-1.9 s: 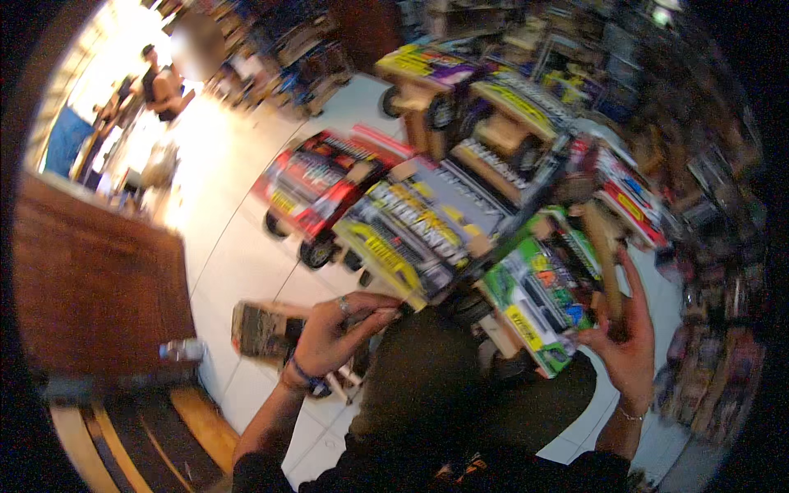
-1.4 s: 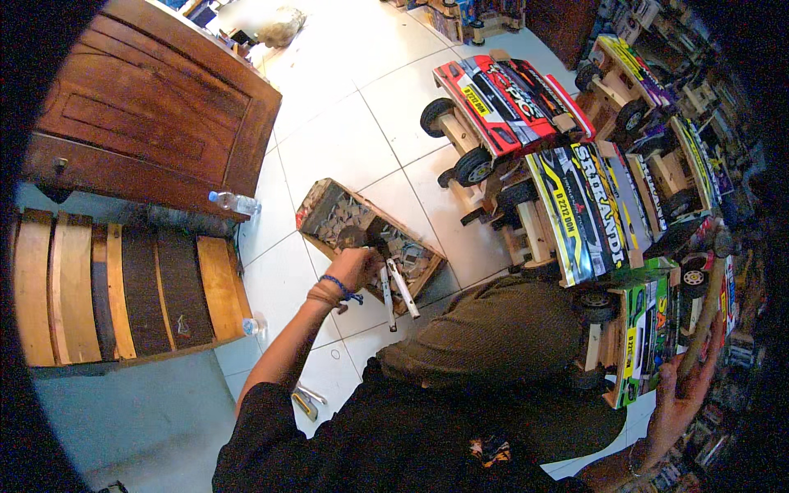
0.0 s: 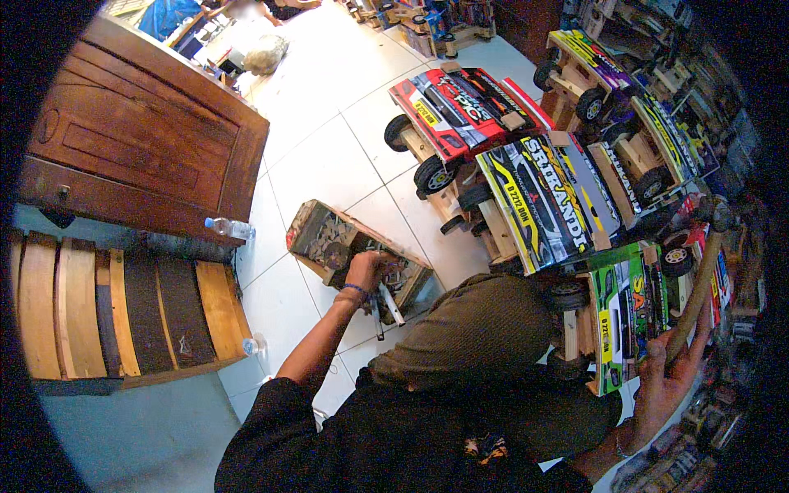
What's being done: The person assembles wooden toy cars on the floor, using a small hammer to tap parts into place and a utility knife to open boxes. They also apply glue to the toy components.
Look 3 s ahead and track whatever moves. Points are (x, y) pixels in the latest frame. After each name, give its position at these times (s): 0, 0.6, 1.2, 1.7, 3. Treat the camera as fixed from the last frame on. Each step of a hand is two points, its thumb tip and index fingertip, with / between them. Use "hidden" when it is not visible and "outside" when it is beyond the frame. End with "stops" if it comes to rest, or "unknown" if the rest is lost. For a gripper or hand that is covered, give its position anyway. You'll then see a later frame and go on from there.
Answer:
wooden-handled hammer: (699, 286) (693, 280) (691, 281) (728, 280) (700, 144)
left hand: (392, 269)/(394, 261) (382, 264)/(380, 247) (588, 85)/(590, 79) (655, 93)/(646, 85) (654, 100)/(645, 99)
right hand: (654, 335)/(705, 300) (640, 341)/(683, 305) (642, 340)/(693, 302) (689, 330)/(727, 301) (706, 183)/(709, 149)

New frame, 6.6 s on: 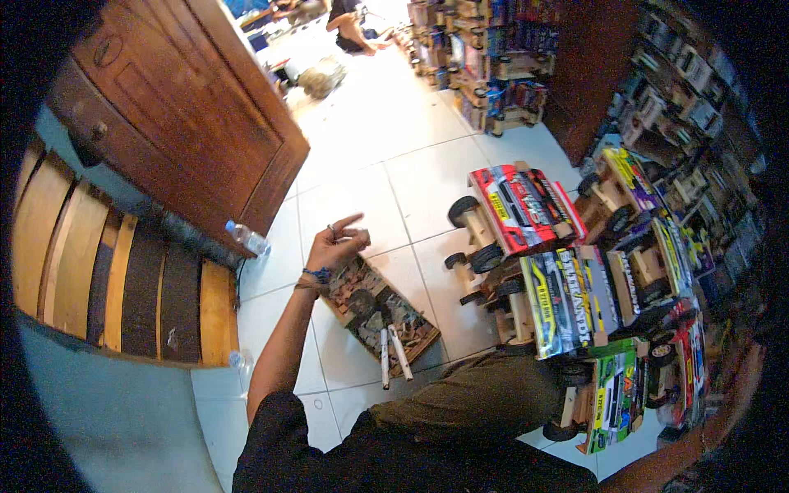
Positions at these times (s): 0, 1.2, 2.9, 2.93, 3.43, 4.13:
wooden-handled hammer: hidden (734, 261) (654, 186) (655, 186) (662, 169) (659, 173)
left hand: (363, 239)/(359, 216) (612, 140)/(602, 139) (620, 149)/(611, 149) (620, 149)/(611, 148) (622, 149)/(613, 149) (622, 150)/(618, 147)

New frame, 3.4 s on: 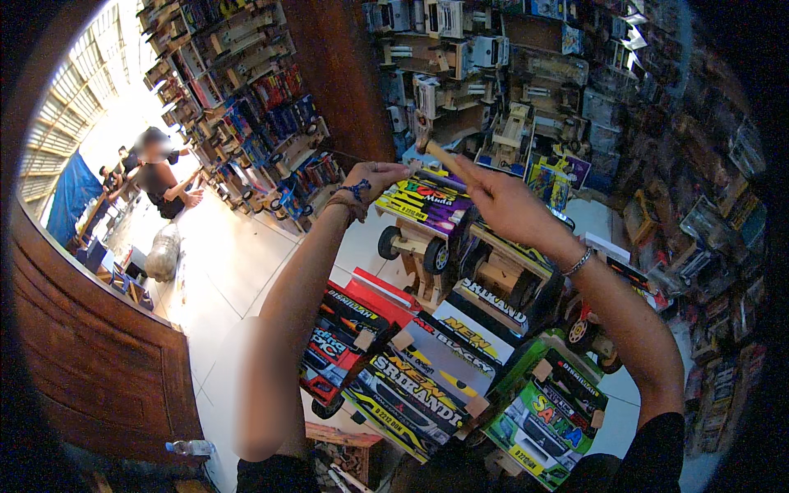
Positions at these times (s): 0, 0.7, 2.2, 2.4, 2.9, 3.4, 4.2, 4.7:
wooden-handled hammer: (451, 164) (450, 170) (526, 135) (595, 138) hidden hidden hidden hidden
left hand: (409, 171)/(405, 174) (411, 170)/(408, 168) (407, 164)/(407, 165) (404, 149)/(402, 167) (218, 338)/(227, 339) (269, 436)/(270, 429) (270, 436)/(268, 434) (257, 446)/(256, 446)
right hand: (468, 192)/(456, 166) (469, 199)/(455, 172) (550, 175)/(541, 136) (614, 195)/(608, 145) unknown

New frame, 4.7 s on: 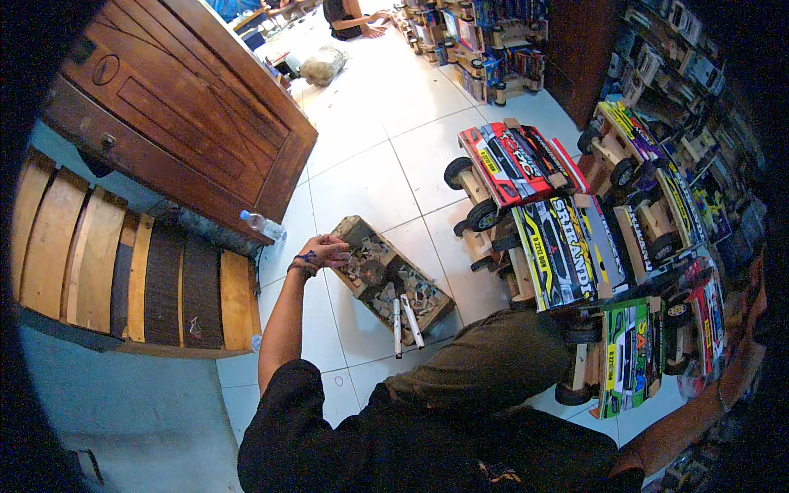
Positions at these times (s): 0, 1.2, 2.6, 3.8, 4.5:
wooden-handled hammer: hidden (758, 192) hidden (747, 281) (737, 270)
left hand: (344, 244)/(342, 244) (409, 108)/(414, 100) (694, 235)/(689, 217) (701, 233)/(696, 230) (698, 232)/(699, 243)

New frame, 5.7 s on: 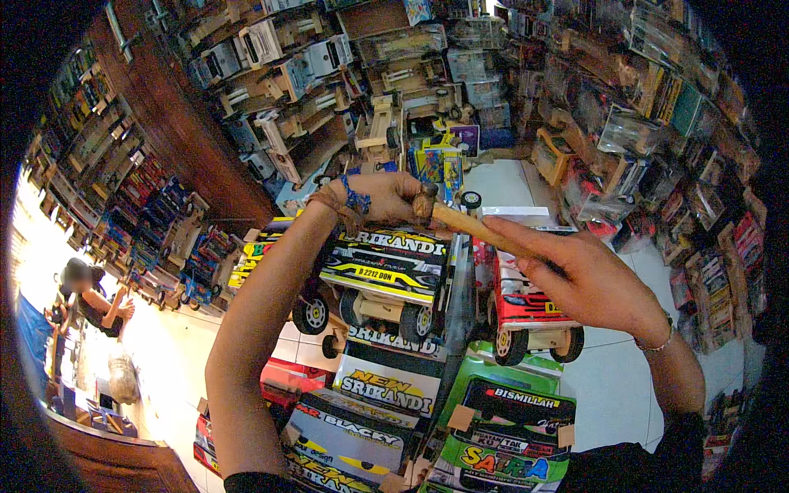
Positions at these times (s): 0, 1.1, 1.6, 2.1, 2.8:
wooden-handled hammer: (478, 230) (474, 232) (470, 229) (468, 196) (524, 114)
left hand: (426, 228)/(413, 225) (432, 225)/(445, 223) (431, 222)/(440, 217) (442, 224)/(453, 224) (440, 223)/(450, 215)
right hand: (534, 271)/(500, 226) (529, 270)/(495, 228) (525, 253)/(492, 215) (530, 243)/(491, 203) (581, 176)/(551, 112)

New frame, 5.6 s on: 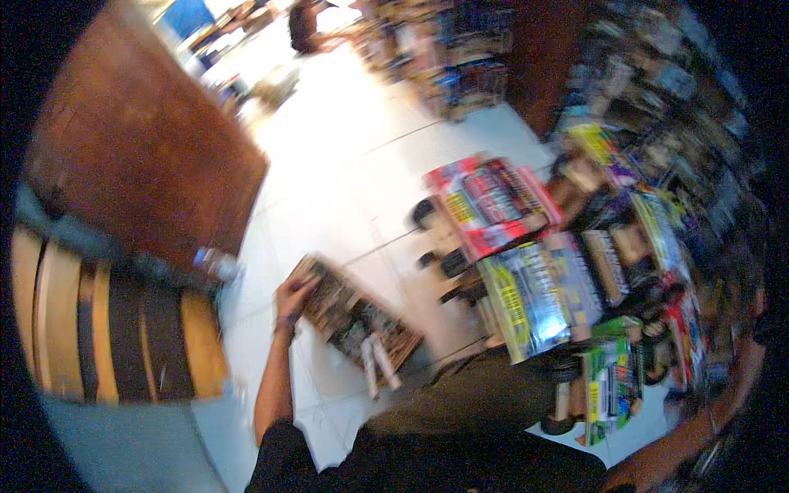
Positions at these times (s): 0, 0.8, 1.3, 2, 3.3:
wooden-handled hammer: hidden (729, 242) (710, 238) (688, 220) (666, 188)
left hand: (315, 279)/(313, 275) (635, 171)/(628, 171) (630, 174)/(623, 174) (631, 175)/(627, 176) (616, 165)/(614, 159)

